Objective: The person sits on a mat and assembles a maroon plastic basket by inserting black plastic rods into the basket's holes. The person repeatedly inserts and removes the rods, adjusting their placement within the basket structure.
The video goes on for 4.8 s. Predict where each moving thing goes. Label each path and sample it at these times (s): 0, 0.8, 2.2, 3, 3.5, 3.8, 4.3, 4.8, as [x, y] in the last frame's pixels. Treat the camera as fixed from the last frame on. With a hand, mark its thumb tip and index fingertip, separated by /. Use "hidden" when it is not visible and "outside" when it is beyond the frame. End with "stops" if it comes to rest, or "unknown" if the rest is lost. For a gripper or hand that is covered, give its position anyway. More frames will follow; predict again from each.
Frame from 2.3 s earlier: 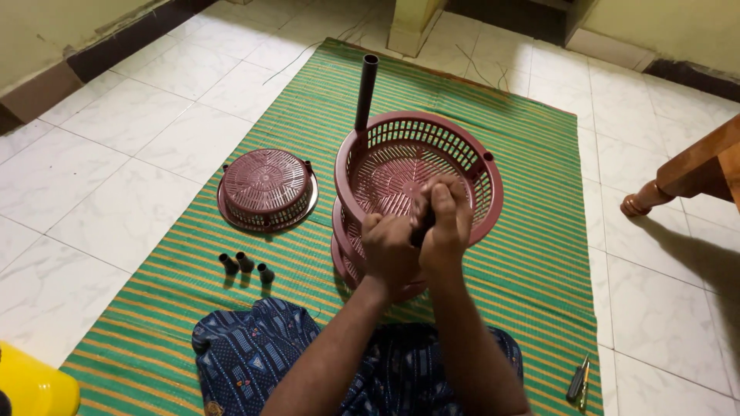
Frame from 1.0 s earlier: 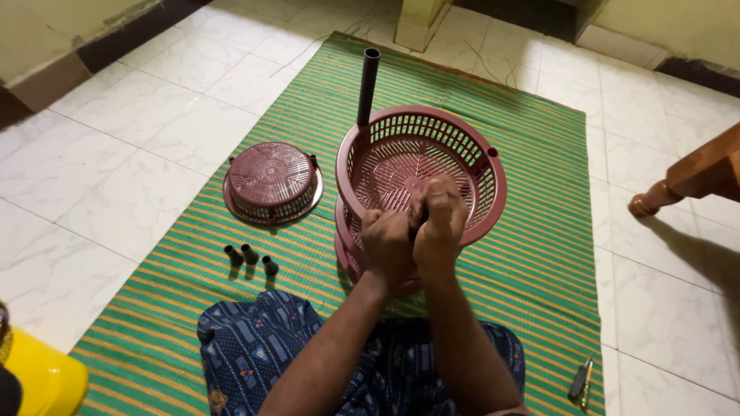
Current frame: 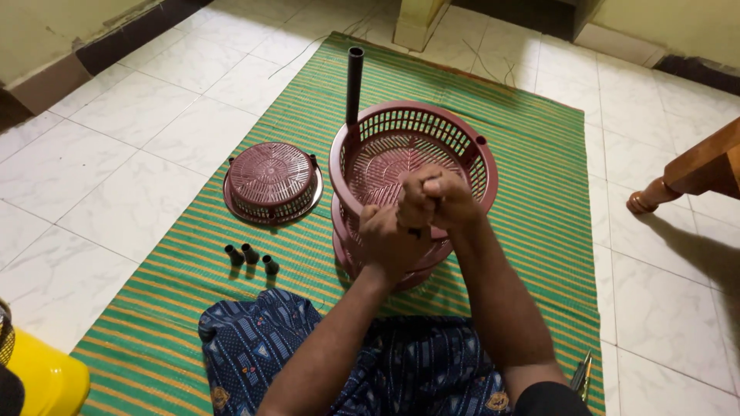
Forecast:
maroon tiered basket rack: [393, 185] [394, 183] [450, 192] [454, 186] [454, 196] [460, 187] [461, 204] [454, 198]
black plastic rod: [421, 210] [423, 199] [420, 197] [423, 182] [425, 192] [427, 184] [428, 201] [424, 197]
left hand: [421, 211]/[411, 221] [437, 227]/[416, 226] [435, 176]/[439, 153] [456, 132]/[460, 132] [478, 169]/[490, 172] [466, 141]/[473, 137] [473, 190]/[491, 179] [475, 180]/[485, 166]
right hand: [428, 177]/[424, 200] [435, 180]/[416, 191] [400, 232]/[417, 228] [404, 230]/[421, 226] [396, 230]/[414, 228] [401, 228]/[420, 225] [400, 236]/[420, 231] [403, 236]/[421, 230]

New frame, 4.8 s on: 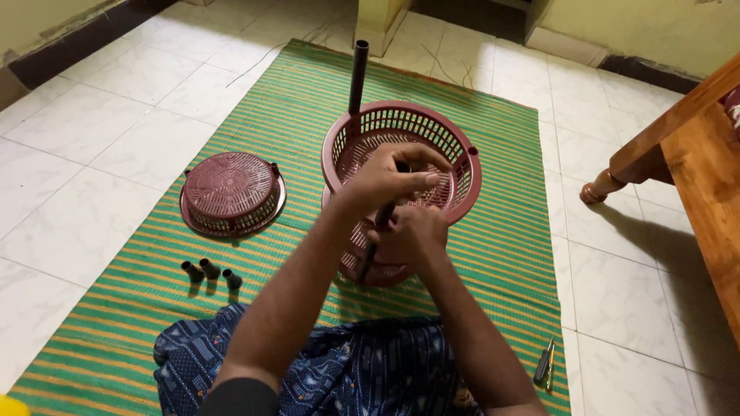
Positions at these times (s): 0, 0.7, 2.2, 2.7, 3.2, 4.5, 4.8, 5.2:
maroon tiered basket rack: [420, 198] [430, 193] [401, 201] [401, 199] [377, 202] [384, 176] stops
left hand: [438, 179]/[447, 165] [431, 160]/[433, 156] unknown
right hand: [371, 238]/[390, 231] [377, 230]/[390, 212] [368, 241]/[387, 236] [366, 243]/[382, 238] [374, 242]/[383, 242] [407, 154]/[401, 183] [415, 150]/[396, 155] [403, 150]/[409, 173]

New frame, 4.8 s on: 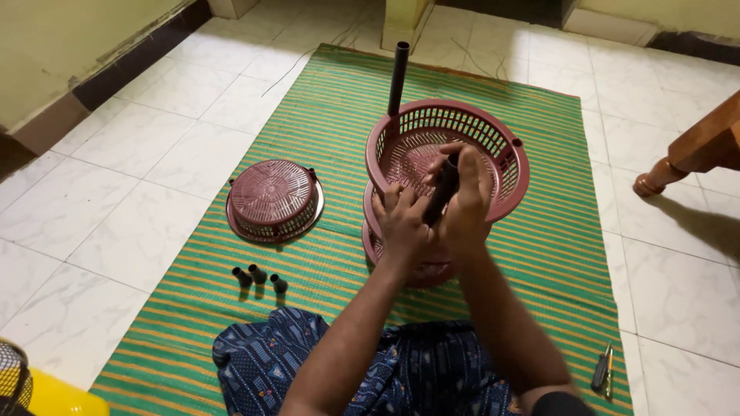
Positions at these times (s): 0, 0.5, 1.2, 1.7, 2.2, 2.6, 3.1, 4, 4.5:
maroon tiered basket rack: [425, 176] [423, 176] [426, 175] [420, 176] [425, 177] [421, 179] [404, 183] [431, 203] [419, 191]
black plastic rod: [444, 190] [445, 194] [450, 193] [441, 191] [449, 190] [449, 191] [440, 203] [465, 215] [488, 230]
left hand: [442, 212]/[433, 198] [449, 214]/[433, 195] [450, 213]/[436, 196] [437, 215]/[428, 202] [434, 213]/[430, 199] [451, 213]/[435, 198] [446, 219]/[427, 206] [464, 247]/[462, 229] [530, 238]/[554, 195]
right hand: [462, 154]/[441, 159] [448, 153]/[454, 176] [448, 163]/[449, 176] [429, 164]/[432, 179] [461, 168]/[447, 165] [463, 158]/[449, 176] [446, 147]/[435, 179] [461, 245]/[454, 221] [444, 267]/[461, 253]

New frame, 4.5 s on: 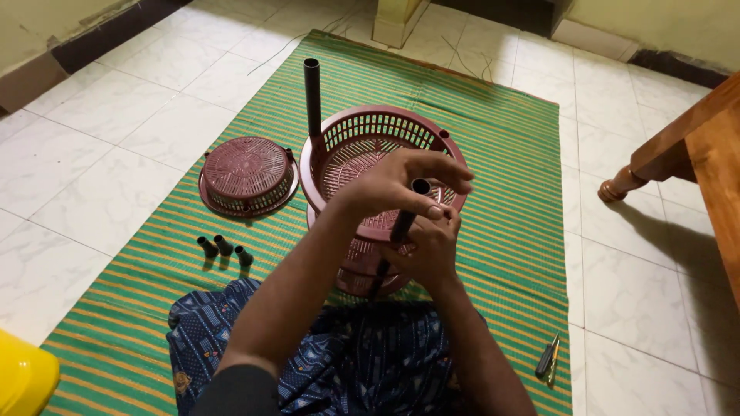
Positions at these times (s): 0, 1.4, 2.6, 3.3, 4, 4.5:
maroon tiered basket rack: [364, 176] [369, 182] [373, 198] [352, 198] [353, 189] [371, 184]
black plastic rod: [408, 211] [426, 225] hidden [229, 244] [238, 227] [238, 227]
left hand: [443, 220]/[469, 182] [429, 198]/[456, 180] outside [216, 238]/[205, 233] [258, 217]/[257, 215] [316, 134]/[286, 97]
right hand: [381, 248]/[398, 236] [382, 243]/[399, 232] [376, 250]/[385, 218] [244, 273]/[239, 245] [311, 237]/[309, 218] [338, 237]/[341, 190]

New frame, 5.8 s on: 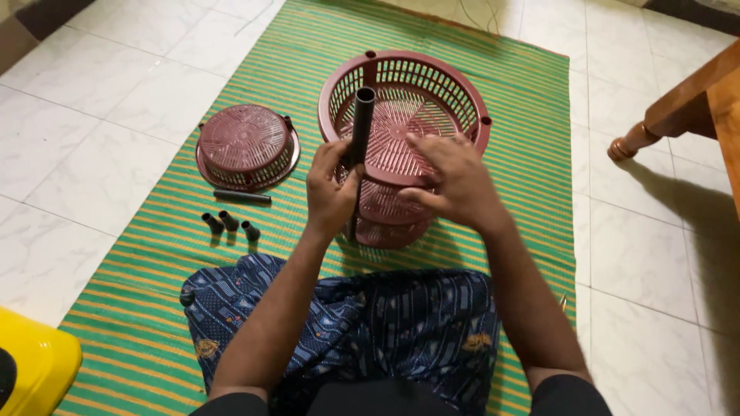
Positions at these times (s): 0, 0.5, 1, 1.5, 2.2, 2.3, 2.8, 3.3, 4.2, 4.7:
maroon tiered basket rack: [395, 150] [408, 144] [406, 141] [416, 140] [415, 144] [414, 141] [407, 144] stops
black plastic rod: [361, 127] [362, 129] [367, 128] [371, 128] [373, 128] [373, 130] [371, 128] [367, 131] [372, 134] [372, 140]
left hand: [359, 168]/[353, 141] [390, 136]/[403, 102] [411, 105]/[414, 92] [410, 124]/[425, 108] [412, 114]/[427, 104] [414, 108]/[424, 96] [404, 113]/[422, 110] [406, 125]/[425, 112] [405, 95]/[410, 98] [413, 111]/[419, 113]
right hand: [405, 196]/[409, 137] [348, 180]/[373, 176] [356, 182]/[375, 181] [354, 180]/[373, 177] [353, 186]/[378, 178] [356, 185]/[377, 177] [356, 186]/[381, 182] [352, 193]/[373, 177] [362, 187]/[381, 181] [356, 190]/[379, 185]

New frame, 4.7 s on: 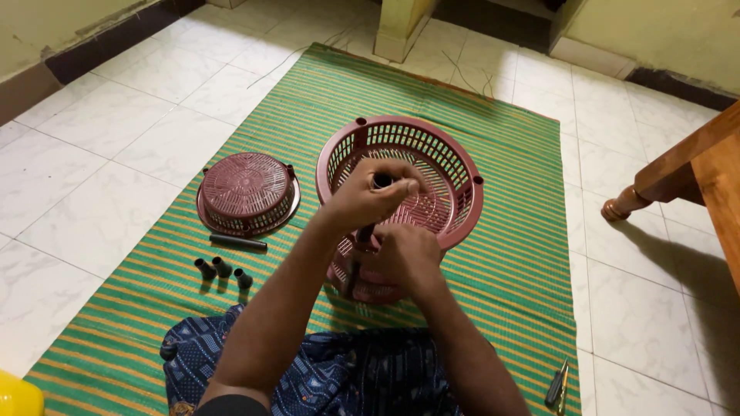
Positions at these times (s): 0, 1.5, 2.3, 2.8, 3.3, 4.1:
left hand: [414, 182]/[419, 183] [408, 167]/[402, 178] [418, 183]/[425, 174] [412, 165]/[413, 159] [421, 192]/[434, 181] [416, 177]/[425, 162]
right hand: [353, 253]/[376, 247] [363, 250]/[384, 244] [359, 249]/[381, 239] [362, 247]/[387, 242] [356, 259]/[381, 247] [371, 247]/[386, 236]

